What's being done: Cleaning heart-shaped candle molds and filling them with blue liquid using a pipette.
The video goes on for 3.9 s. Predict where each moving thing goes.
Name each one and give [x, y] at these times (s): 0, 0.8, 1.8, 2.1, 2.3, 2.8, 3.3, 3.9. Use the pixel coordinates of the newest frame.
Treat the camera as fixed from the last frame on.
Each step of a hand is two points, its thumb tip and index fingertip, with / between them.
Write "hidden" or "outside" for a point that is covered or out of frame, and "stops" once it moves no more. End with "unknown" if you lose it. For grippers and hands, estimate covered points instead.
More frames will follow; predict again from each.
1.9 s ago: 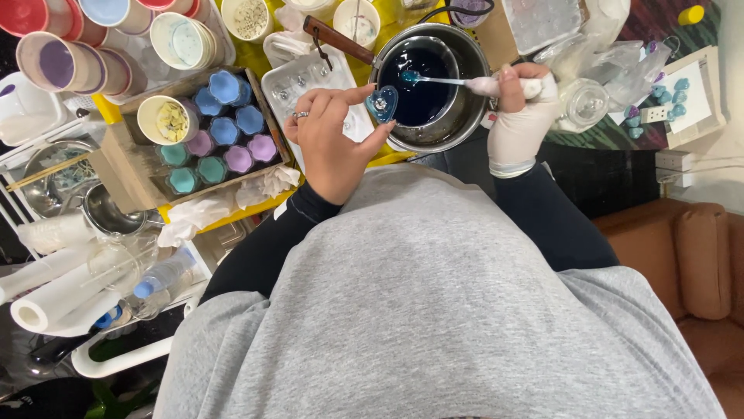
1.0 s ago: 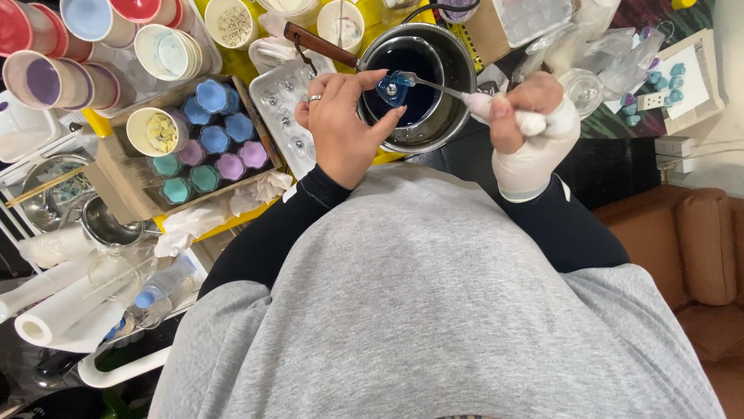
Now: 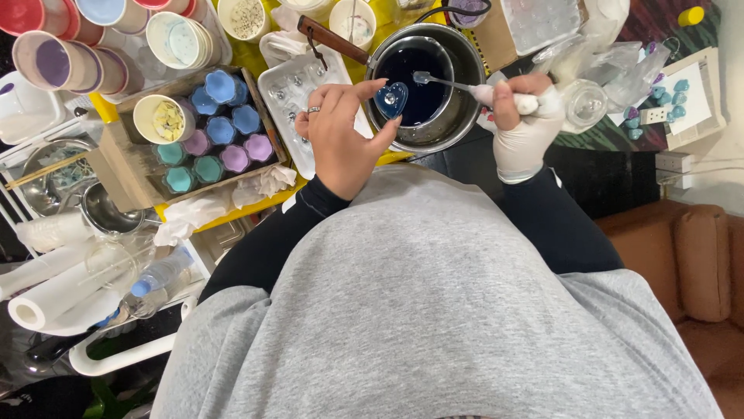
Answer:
clear heart-shaped candle mold: [391, 99] [389, 98] [407, 94] [397, 91] [389, 91] [389, 90] [408, 80] [409, 81]
metal spoon with wrapped handle: [477, 91] [479, 77] [466, 125] [503, 84] [476, 81] [482, 72] [503, 79] [474, 115]
left hand: [395, 123]/[381, 86] [392, 121]/[380, 87] [410, 114]/[396, 81] [403, 113]/[384, 79] [395, 114]/[379, 79] [396, 114]/[379, 82] [413, 103]/[397, 67] [416, 103]/[397, 68]
right hand: [502, 85]/[505, 93] [517, 61]/[519, 65] [480, 140]/[492, 150] [539, 87]/[540, 95] [503, 75]/[505, 82] [523, 58]/[525, 62] [551, 71]/[551, 73] [485, 135]/[498, 146]

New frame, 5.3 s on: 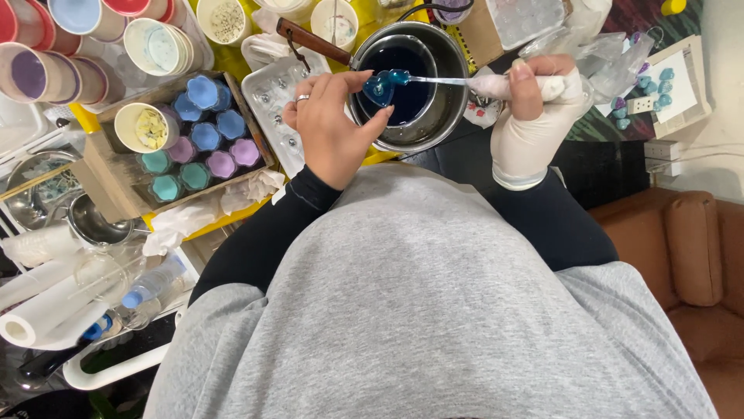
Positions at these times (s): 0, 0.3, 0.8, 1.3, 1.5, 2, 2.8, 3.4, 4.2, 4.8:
clear heart-shaped candle mold: [379, 90] [388, 92] [388, 93] [375, 96] [363, 103] [369, 106] [379, 100] [375, 100] [378, 98] [391, 94]
metal spoon with wrapped handle: [475, 83] [468, 101] [451, 124] [466, 83] [451, 81] [462, 81] [449, 119] [474, 84] [483, 73] [474, 102]
left hand: [387, 112]/[367, 80] [394, 113]/[375, 81] [396, 114]/[376, 81] [381, 117]/[362, 86] [374, 124]/[351, 96] [377, 128]/[358, 98] [387, 122]/[367, 90] [384, 121]/[363, 92] [384, 122]/[364, 90] [397, 117]/[380, 83]
right hand: [524, 68]/[523, 75] [503, 103]/[508, 112] [464, 142]/[477, 151] [493, 79]/[498, 94] [473, 71]/[477, 77] [503, 67]/[506, 71] [475, 130]/[485, 138] [500, 87]/[508, 98] [529, 58]/[530, 60] [509, 101]/[513, 110]

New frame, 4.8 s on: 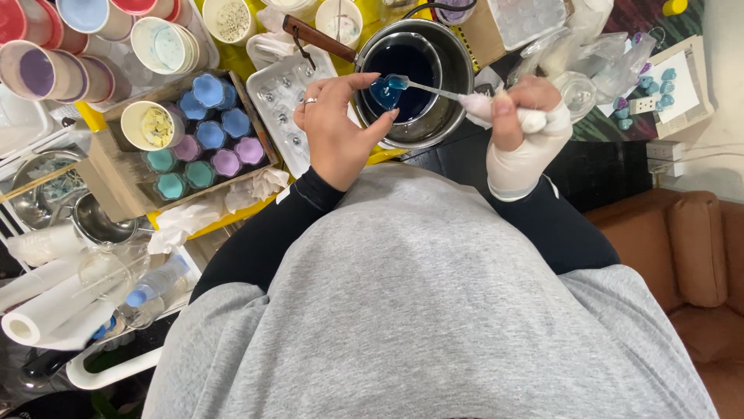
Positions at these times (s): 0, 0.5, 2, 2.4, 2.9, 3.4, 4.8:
clear heart-shaped candle mold: [386, 93] [382, 92] [378, 96] [378, 95] [366, 96] [366, 96] [376, 100]
metal spoon with wrapped handle: [467, 101] [446, 121] [462, 92] [442, 119] [457, 78] [464, 75] [468, 86]
left hand: [392, 117]/[375, 83] [391, 115]/[371, 82] [386, 117]/[366, 86] [386, 116]/[366, 84] [376, 119]/[354, 90] [376, 118]/[354, 90] [384, 123]/[364, 92]
right hand: [502, 99]/[507, 108] [464, 136]/[473, 147] [502, 78]/[505, 82] [460, 134]/[473, 141] [478, 70]/[484, 75] [506, 61]/[507, 66] [489, 88]/[495, 103]

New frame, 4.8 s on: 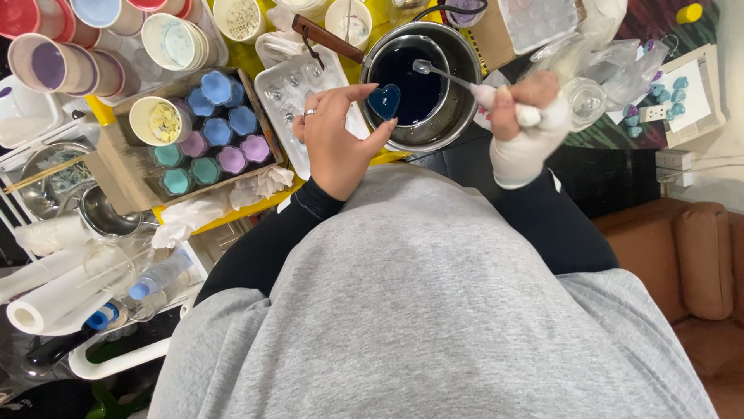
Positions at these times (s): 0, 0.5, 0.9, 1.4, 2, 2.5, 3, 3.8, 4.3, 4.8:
clear heart-shaped candle mold: [384, 101] [373, 104] [382, 99] [390, 98] [391, 102] [395, 105] [408, 99] [417, 97] [410, 94] [393, 98]
metal spoon with wrapped handle: [477, 90] [464, 81] [480, 82] [467, 108] [482, 102] [476, 81] [503, 69] [490, 109] [500, 103] [489, 68]
left hand: [391, 125]/[372, 93] [382, 125]/[362, 95] [388, 122]/[369, 91] [396, 121]/[378, 90] [398, 124]/[379, 93] [404, 128]/[384, 99] [414, 123]/[396, 92] [423, 120]/[405, 89] [419, 119]/[399, 87] [400, 119]/[381, 92]
right hand: [497, 92]/[503, 108] [500, 65]/[502, 69] [528, 67]/[533, 71] [498, 109]/[508, 120] [505, 120]/[517, 135] [504, 66]/[506, 71] [547, 55]/[552, 58] [520, 113]/[531, 124] [525, 123]/[538, 133] [516, 55]/[520, 58]

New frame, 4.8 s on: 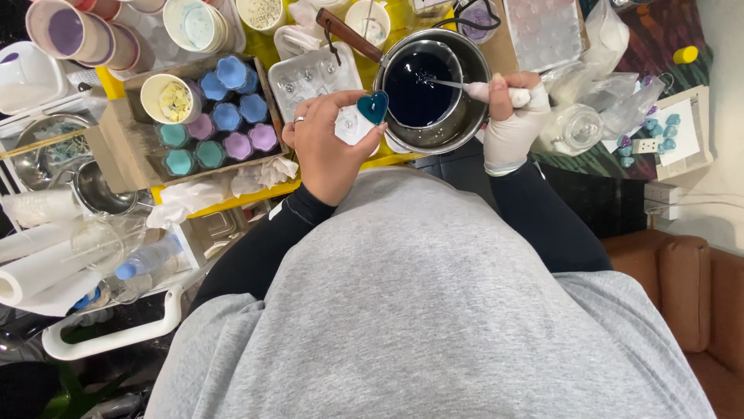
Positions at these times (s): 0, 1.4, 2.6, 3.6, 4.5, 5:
clear heart-shaped candle mold: [373, 107] [401, 105] [390, 110] [403, 102] stops
metal spoon with wrapped handle: [471, 88] [463, 131] [483, 93] [479, 117] [457, 143] [457, 141]
left hand: [379, 127]/[362, 99] [405, 128]/[391, 93] [397, 132]/[381, 105] [406, 125]/[393, 92] stops
right hand: [496, 80]/[500, 83] [487, 145]/[498, 155] [521, 82]/[521, 84] [515, 119]/[518, 126] [466, 160]/[478, 173] [465, 156]/[480, 169]

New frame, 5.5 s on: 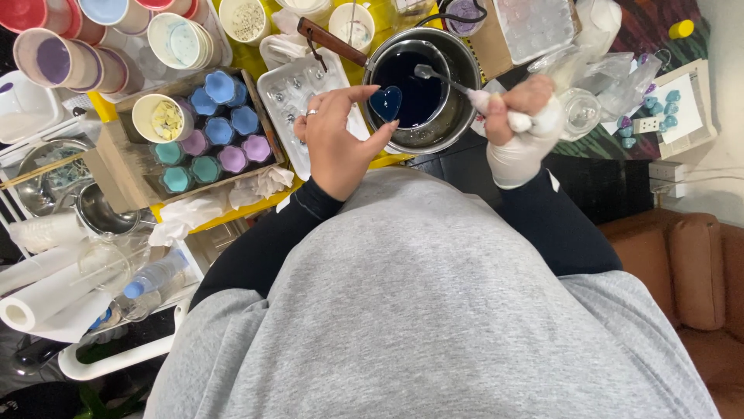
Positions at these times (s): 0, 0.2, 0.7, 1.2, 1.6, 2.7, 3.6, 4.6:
clear heart-shaped candle mold: [386, 102] [376, 107] [372, 108] [388, 94] [393, 92] [406, 89] [387, 84] [361, 89]
metal spoon with wrapped handle: [472, 94] [459, 92] [468, 82] [482, 86] [473, 95] [488, 72] [475, 80] [447, 74]
left hand: [392, 125]/[374, 93] [385, 130]/[365, 100] [380, 129]/[361, 100] [393, 117]/[376, 85] [400, 117]/[383, 85] [414, 113]/[395, 82] [394, 107]/[375, 76] [369, 115]/[350, 81]
right hand: [489, 95]/[501, 114] [477, 87]/[482, 100] [505, 72]/[506, 77] [533, 71]/[536, 75] [511, 97]/[513, 103] [513, 62]/[516, 69] [520, 64]/[522, 68] [471, 66]/[476, 76]

